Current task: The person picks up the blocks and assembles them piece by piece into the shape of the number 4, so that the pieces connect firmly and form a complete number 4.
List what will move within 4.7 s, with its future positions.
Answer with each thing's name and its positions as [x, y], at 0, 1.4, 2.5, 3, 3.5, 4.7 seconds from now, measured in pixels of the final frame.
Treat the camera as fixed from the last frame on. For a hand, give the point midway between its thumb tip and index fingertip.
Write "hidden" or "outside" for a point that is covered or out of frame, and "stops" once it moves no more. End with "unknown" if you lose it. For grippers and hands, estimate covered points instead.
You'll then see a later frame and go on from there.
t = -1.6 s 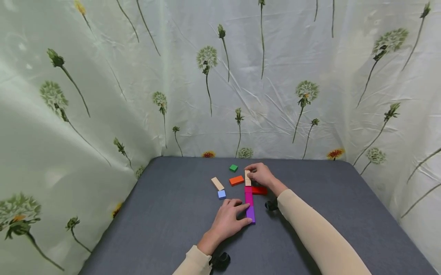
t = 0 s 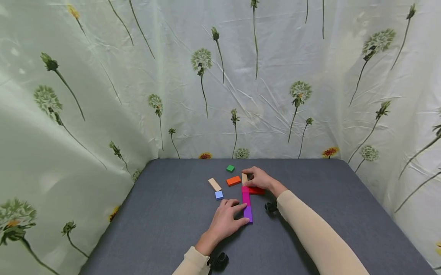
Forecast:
left hand: [246, 213] [247, 214] [246, 213] [246, 213] [241, 202] [233, 180]
right hand: [241, 178] [248, 184] [250, 198] stops

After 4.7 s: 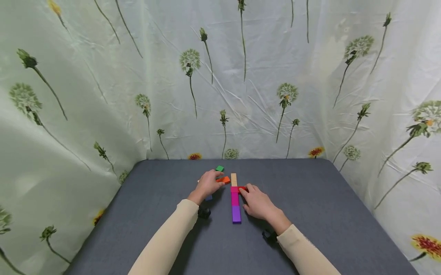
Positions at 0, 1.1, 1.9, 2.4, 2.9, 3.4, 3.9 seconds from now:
orange block: [223, 180] [222, 182] [217, 184] [220, 186] [224, 189] stops
left hand: [222, 181] [220, 185] [214, 186] [217, 188] [220, 192] stops

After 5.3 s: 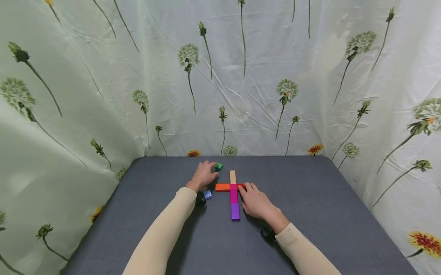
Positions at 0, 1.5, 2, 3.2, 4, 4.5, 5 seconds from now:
small green block: [219, 166] [214, 172] [214, 173] [212, 186] stops
left hand: [216, 170] [213, 174] [213, 174] [211, 189] [214, 190] stops

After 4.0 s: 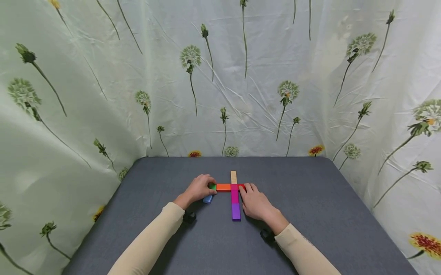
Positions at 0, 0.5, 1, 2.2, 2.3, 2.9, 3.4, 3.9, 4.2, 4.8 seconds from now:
left hand: [215, 191] [215, 190] [216, 191] [205, 185] [204, 186] [198, 191] [197, 192] [197, 193] [196, 192] [194, 189]

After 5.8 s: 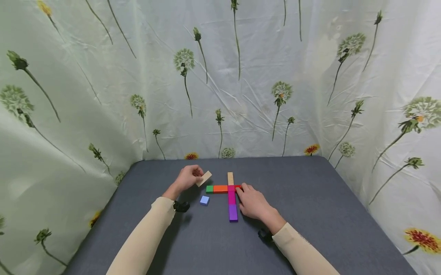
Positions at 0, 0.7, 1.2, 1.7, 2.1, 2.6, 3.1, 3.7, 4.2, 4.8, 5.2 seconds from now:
left hand: [200, 178] [205, 178] [205, 180] [207, 181] [207, 181] [207, 182] [207, 180] [202, 174] [204, 184] [205, 202] [204, 204]

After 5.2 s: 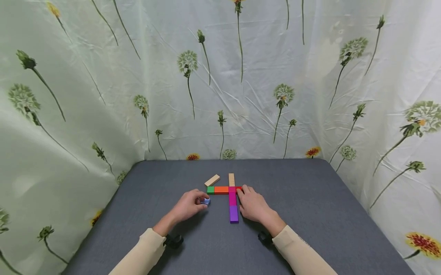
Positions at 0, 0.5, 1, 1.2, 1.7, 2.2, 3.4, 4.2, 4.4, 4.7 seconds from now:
small light blue block: [206, 202] [206, 201] [206, 201] [205, 202] [205, 204] [206, 201] [216, 176] [218, 171] stops
left hand: [206, 205] [204, 202] [204, 203] [204, 204] [203, 204] [206, 200] [214, 174] [215, 170] stops

